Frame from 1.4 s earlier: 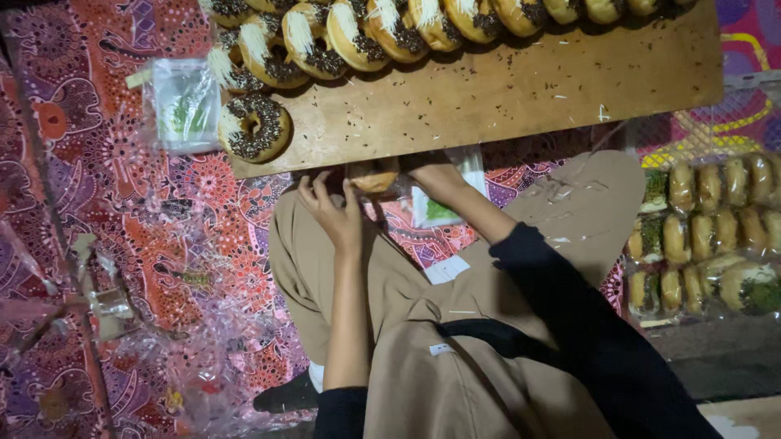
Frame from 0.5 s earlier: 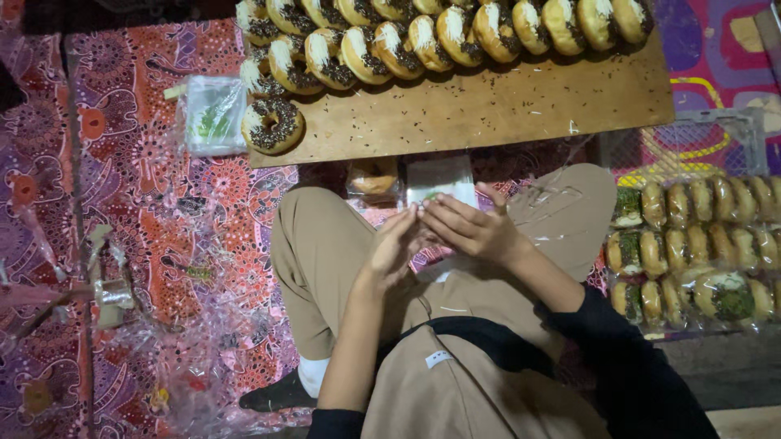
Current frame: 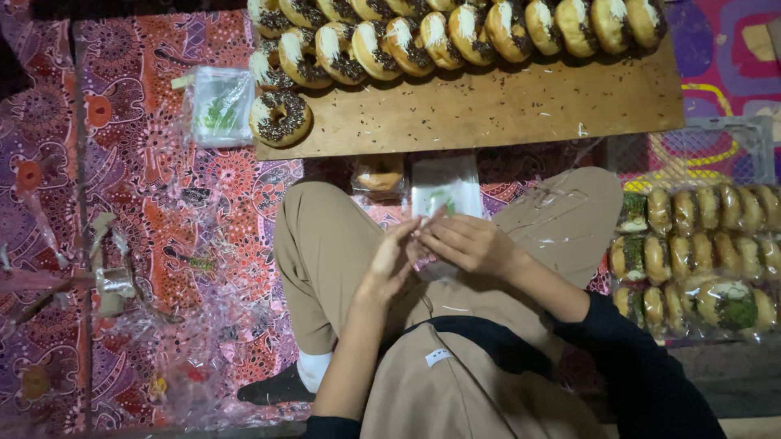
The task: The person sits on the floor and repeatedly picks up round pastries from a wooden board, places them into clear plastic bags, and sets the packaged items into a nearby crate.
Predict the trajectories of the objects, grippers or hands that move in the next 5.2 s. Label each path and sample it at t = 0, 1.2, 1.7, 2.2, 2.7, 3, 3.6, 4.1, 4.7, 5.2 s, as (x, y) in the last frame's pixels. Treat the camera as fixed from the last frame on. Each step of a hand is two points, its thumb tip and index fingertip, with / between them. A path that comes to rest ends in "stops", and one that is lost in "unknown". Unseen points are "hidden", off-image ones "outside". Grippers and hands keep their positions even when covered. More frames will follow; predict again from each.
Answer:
chocolate and cheese donut: (281, 118) (273, 115) (339, 122) (350, 137) (364, 220) (359, 207) (433, 292) (425, 248) (382, 291) (329, 242)
clear plastic bag with green logo: (425, 234) (305, 234) (288, 238) (280, 237) (359, 216) (357, 208) (434, 287) (424, 253) (383, 289) (331, 242)
left hand: (415, 220)/(433, 220) (253, 238)/(258, 231) (228, 248)/(252, 231) (233, 255)/(265, 223) (309, 226)/(330, 177) (341, 217)/(361, 171) (426, 258)/(418, 249) (416, 295)/(417, 273) (321, 257)/(322, 257) (301, 260)/(302, 265)
right hand: (438, 249)/(425, 235) (261, 145)/(289, 83) (387, 138)/(421, 98) (338, 167)/(390, 97) (371, 251)/(415, 177) (383, 246)/(427, 182) (454, 251)/(445, 213) (442, 283)/(441, 265) (402, 267)/(398, 241) (364, 236)/(365, 239)

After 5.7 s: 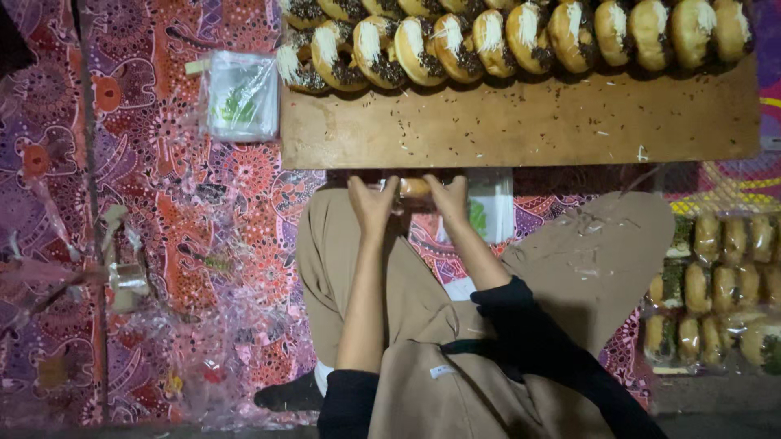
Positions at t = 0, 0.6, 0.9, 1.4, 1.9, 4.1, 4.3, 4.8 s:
stack of bagged donuts: (412, 199) (409, 239) (375, 341) (414, 359) outside (724, 195) stops
chocolate and cheese donut: (412, 188) (407, 213) (359, 289) (395, 309) hidden hidden hidden hidden
clear plastic bag with green logo: (412, 189) (408, 213) (359, 291) (399, 311) hidden hidden hidden hidden
clear plastic bag with green logo: hidden (480, 216) (480, 216) (480, 216) (480, 216) (480, 216) (464, 219) (468, 234)
left hand: (392, 175)/(380, 175) (397, 226)/(376, 203) (401, 391)/(316, 300) (450, 417)/(405, 305) (505, 317)/(515, 250) (457, 244)/(433, 218) (458, 247)/(434, 219) (469, 223)/(460, 218)
right hand: (425, 174)/(434, 173) (409, 226)/(418, 188) (404, 382)/(390, 295) (419, 382)/(391, 314) outside (533, 233)/(530, 222) (467, 211)/(475, 189) (483, 245)/(482, 239)

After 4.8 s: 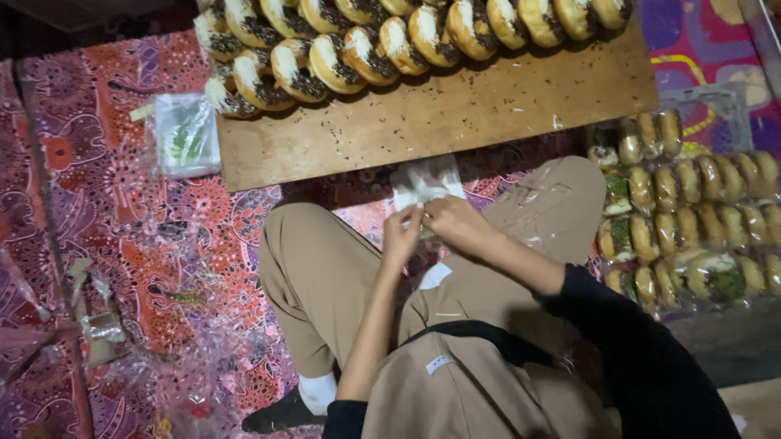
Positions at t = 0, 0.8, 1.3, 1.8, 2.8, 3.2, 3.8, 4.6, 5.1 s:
chocolate and cheese donut: (613, 10) (602, 7) (487, 211) (427, 230) (393, 241) (425, 311) (339, 314) (345, 207) (356, 194)
clear plastic bag with green logo: (423, 219) (390, 233) (379, 204) (372, 225) (399, 237) (428, 315) (339, 318) (348, 211) (356, 195)
left hand: (420, 209)/(413, 207) (359, 212)/(367, 205) (326, 215)/(365, 189) (320, 241)/(347, 202) (366, 254)/(355, 213) (407, 314)/(399, 305) (300, 316)/(299, 305) (323, 216)/(321, 225) (428, 197)/(412, 174)
right hand: (437, 226)/(436, 221) outside (497, 234)/(536, 163) (431, 262)/(489, 196) (431, 251)/(447, 195) (450, 273)/(432, 244) (449, 244)/(432, 205) (460, 181)/(466, 179) (462, 196)/(461, 190)

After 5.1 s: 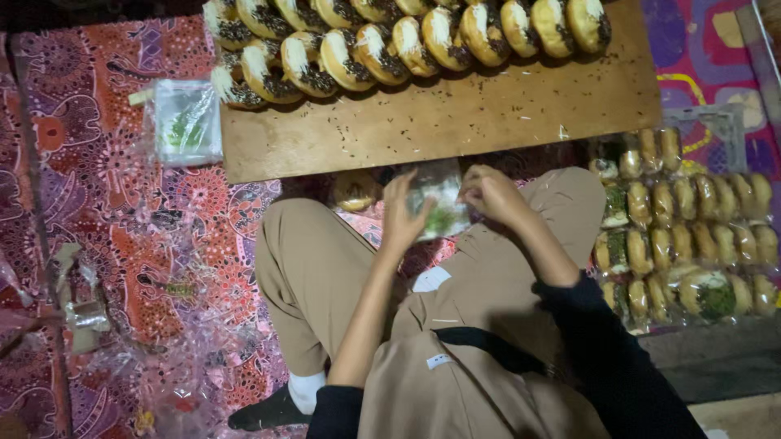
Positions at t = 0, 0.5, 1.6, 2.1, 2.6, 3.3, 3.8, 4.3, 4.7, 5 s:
chocolate and cheese donut: (588, 23) (588, 23) (610, 78) (516, 125) (403, 238) (362, 205) (421, 271) (423, 250) (362, 275) (326, 209)
clear plastic bag with green logo: (437, 205) (430, 231) (362, 245) (353, 225) (371, 230) (362, 206) (424, 278) (423, 256) (364, 269) (330, 210)
left hand: (433, 200)/(418, 176) (422, 206)/(439, 213) (321, 216)/(334, 207) (301, 225)/(325, 196) (329, 237)/(349, 196) (349, 236)/(383, 175) (388, 268)/(420, 245) (437, 324)/(415, 291) (309, 239)/(312, 235) (292, 224)/(290, 227)
right hand: (466, 201)/(465, 195) (438, 247)/(442, 236) (589, 94)/(672, 55) (496, 149)/(543, 119) (406, 268)/(428, 223) (390, 257)/(402, 188) (447, 292)/(433, 276) (446, 299)/(434, 284) (421, 258)/(399, 219) (363, 204)/(369, 212)

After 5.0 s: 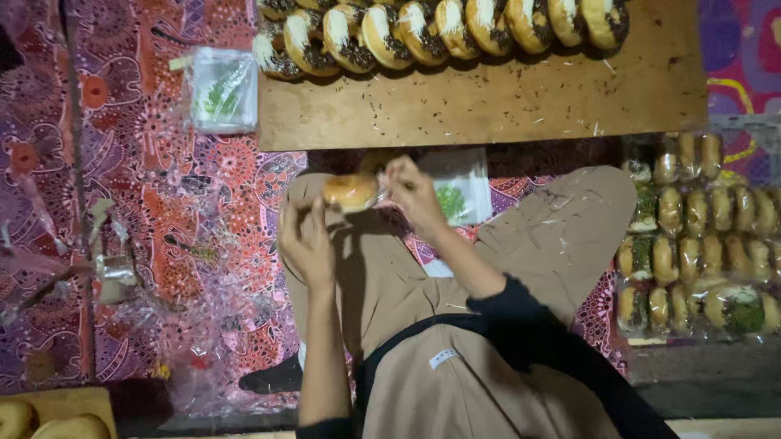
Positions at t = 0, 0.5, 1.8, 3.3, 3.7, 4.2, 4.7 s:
chocolate and cheese donut: (350, 191) (376, 179) (377, 170) stops
clear plastic bag with green logo: (354, 193) (377, 181) (377, 171) stops
chocolate and cheese donut: (604, 21) (604, 21) (604, 21) (604, 21) (500, 173) (400, 196) (466, 295)
clear plastic bag with green logo: (454, 191) (454, 191) (437, 248) (337, 215) (381, 175) (396, 195) (466, 290)
left hand: (318, 200)/(314, 204) (358, 177)/(349, 182) (437, 219)/(452, 219) (305, 199)/(315, 194) (342, 171)/(363, 154) (358, 196)/(382, 151) (456, 252)/(445, 237)
right hand: (386, 189)/(392, 198) (469, 183)/(485, 179) (446, 288)/(442, 257) (642, 129)/(706, 90) (516, 202)/(528, 140) (429, 235)/(432, 177) (479, 256)/(460, 235)

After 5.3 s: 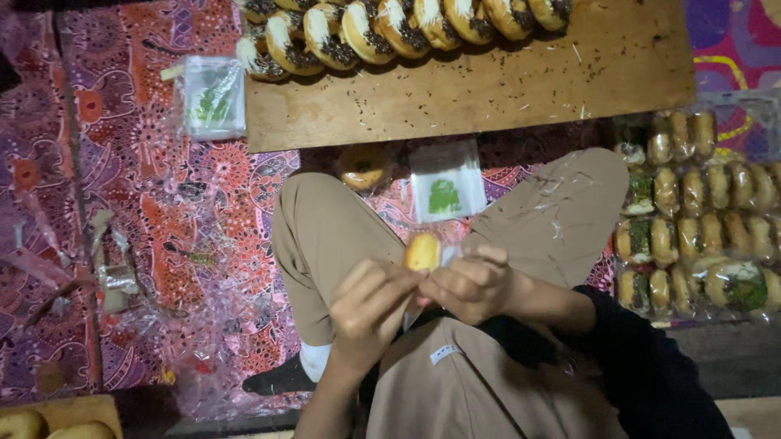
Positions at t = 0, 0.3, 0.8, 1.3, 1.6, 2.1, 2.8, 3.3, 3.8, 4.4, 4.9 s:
chocolate and cheese donut: (422, 255) (364, 287) (356, 231) (370, 177) stops
clear plastic bag with green logo: (423, 260) (365, 290) (359, 233) (371, 178) stops
chocolate and cheese donut: (549, 10) (549, 10) (549, 10) (549, 10) (549, 10) (549, 10) (497, 177) (420, 197) (387, 194) (439, 240) (352, 279)
clear plastic bag with green logo: (445, 183) (445, 183) (445, 183) (443, 191) (435, 198) (460, 172) (404, 165) (405, 194) (396, 199) (438, 250) (348, 298)
left hand: (418, 291)/(418, 271) (316, 277)/(309, 256) (330, 243)/(327, 245) (351, 166)/(336, 166) (412, 200)/(390, 179) (408, 143)/(412, 140) (362, 162)/(390, 143) (367, 203)/(380, 148) (385, 219)/(384, 146) (428, 287)/(426, 275) (334, 308)/(322, 312)
right hand: (443, 270)/(444, 258) (486, 191)/(477, 156) (375, 233)/(388, 242) (434, 167)/(430, 156) (433, 215)/(433, 209) (460, 201)/(446, 167) (515, 208)/(569, 126) (453, 229)/(502, 150) (445, 225)/(500, 142) (461, 274)/(448, 258) (479, 188)/(475, 168)

